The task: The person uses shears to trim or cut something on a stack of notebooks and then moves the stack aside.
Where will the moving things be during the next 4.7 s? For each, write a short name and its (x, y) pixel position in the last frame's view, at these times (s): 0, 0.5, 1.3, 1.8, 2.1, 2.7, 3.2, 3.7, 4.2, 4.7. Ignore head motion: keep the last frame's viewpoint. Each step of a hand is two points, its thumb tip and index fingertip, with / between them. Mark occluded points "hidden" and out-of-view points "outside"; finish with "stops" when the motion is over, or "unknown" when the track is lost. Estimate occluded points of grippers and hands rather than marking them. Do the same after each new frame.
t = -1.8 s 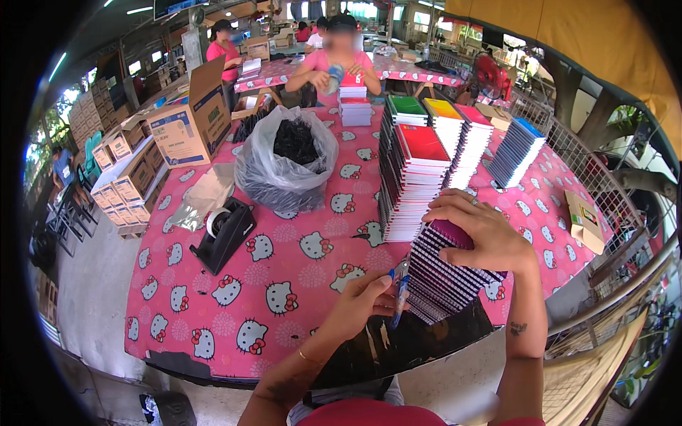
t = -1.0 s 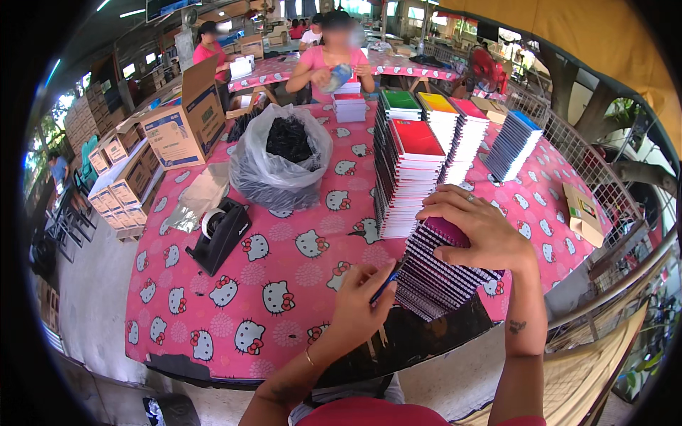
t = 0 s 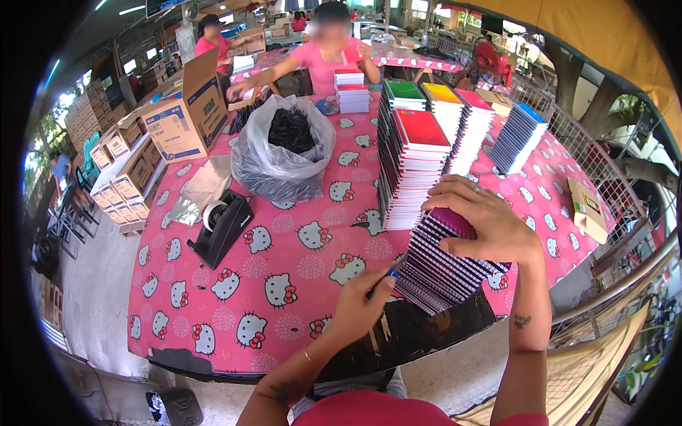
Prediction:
blue-handled cutting shears: (392, 273) (396, 281) (393, 280) (394, 284) (395, 292) (394, 293) (392, 294) (384, 285) (391, 297) (392, 301)
left hand: (389, 279)/(391, 271) (382, 279)/(395, 281) (390, 283)/(392, 277) (382, 283)/(396, 283) (382, 287)/(395, 287) (385, 289)/(391, 286) (384, 290)/(392, 286) (385, 293)/(389, 283) (380, 290)/(390, 295) (382, 293)/(393, 295)

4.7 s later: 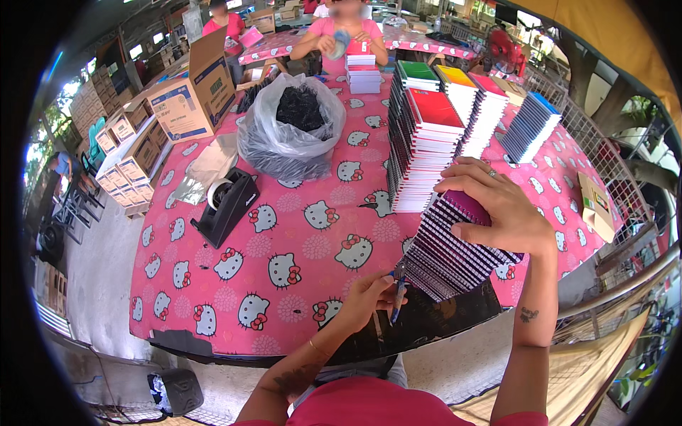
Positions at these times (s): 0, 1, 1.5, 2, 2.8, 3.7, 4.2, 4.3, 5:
blue-handled cutting shears: (399, 285) (387, 277) (387, 277) (389, 290) (383, 281) (383, 278) (382, 286) (386, 279) (386, 277)
left hand: (388, 277)/(399, 279) (389, 278)/(388, 272) (389, 280)/(387, 277) (386, 278)/(394, 287) (386, 282)/(386, 282) (385, 282)/(386, 279) (383, 279)/(383, 284) stops

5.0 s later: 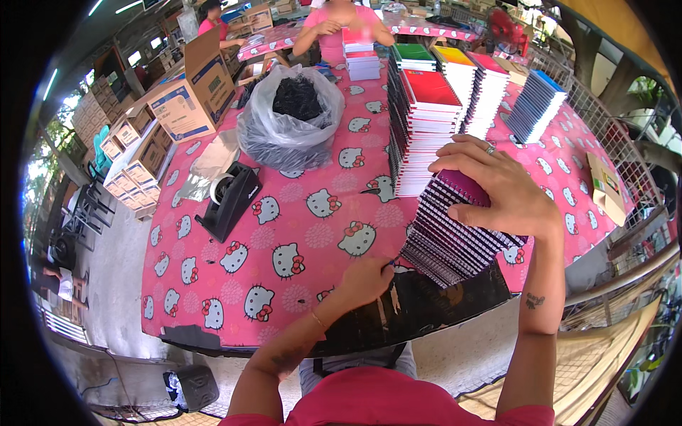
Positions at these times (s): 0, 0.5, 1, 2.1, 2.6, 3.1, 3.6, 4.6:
blue-handled cutting shears: (391, 264) (389, 281) (382, 276) (388, 262) (337, 239) (344, 243) stops
stack of purple spiral notebooks: (460, 230) (460, 230) (460, 230) (460, 230) (460, 230) (459, 220) (459, 215) (450, 214)
left hand: (389, 266)/(384, 267) (381, 263)/(388, 271) (370, 266)/(380, 271) (384, 269)/(383, 275) (361, 252)/(357, 235) (428, 238)/(427, 241) (414, 257)/(412, 253) (394, 220)/(411, 231)
right hand: (457, 214)/(443, 170) (576, 158)/(553, 106) (433, 293)/(489, 255) (435, 284)/(480, 256) (511, 254)/(503, 244) (476, 270)/(471, 252) (470, 256)/(471, 239) (451, 298)/(457, 270)

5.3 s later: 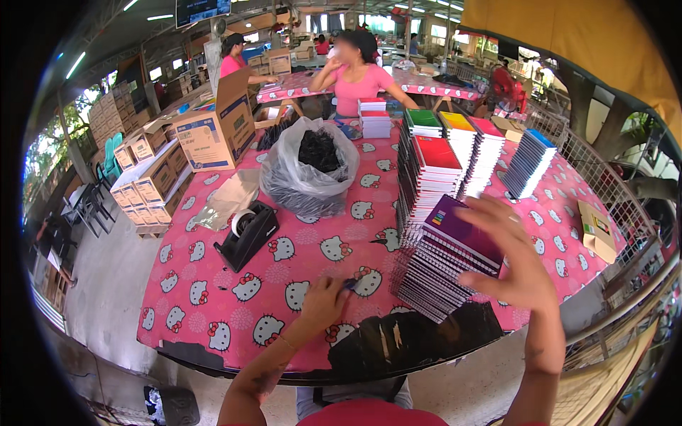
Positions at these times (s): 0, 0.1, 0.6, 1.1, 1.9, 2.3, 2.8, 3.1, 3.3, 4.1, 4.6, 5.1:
blue-handled cutting shears: (347, 284) (354, 269) (422, 274) (424, 266) (424, 282) (424, 272) (418, 276) (419, 280) (418, 277) (418, 284) stops
left hand: (348, 295)/(343, 276) (347, 273)/(351, 265) (412, 267)/(428, 266) (423, 265)/(435, 266) (422, 277)/(432, 276) (423, 268)/(431, 267) (418, 272)/(426, 270) (414, 276)/(423, 277) (418, 274)/(426, 274) (411, 277)/(421, 277) stops
right hand: (467, 272)/(471, 214) (434, 260)/(423, 210) (421, 222)/(423, 216) (420, 224)/(423, 220) (413, 221)/(412, 215) (415, 237)/(427, 226) (412, 237)/(423, 232) (409, 237)/(423, 233) (410, 238)/(418, 231) (414, 243)/(418, 238) (415, 246)/(415, 244) (409, 250)/(410, 247)

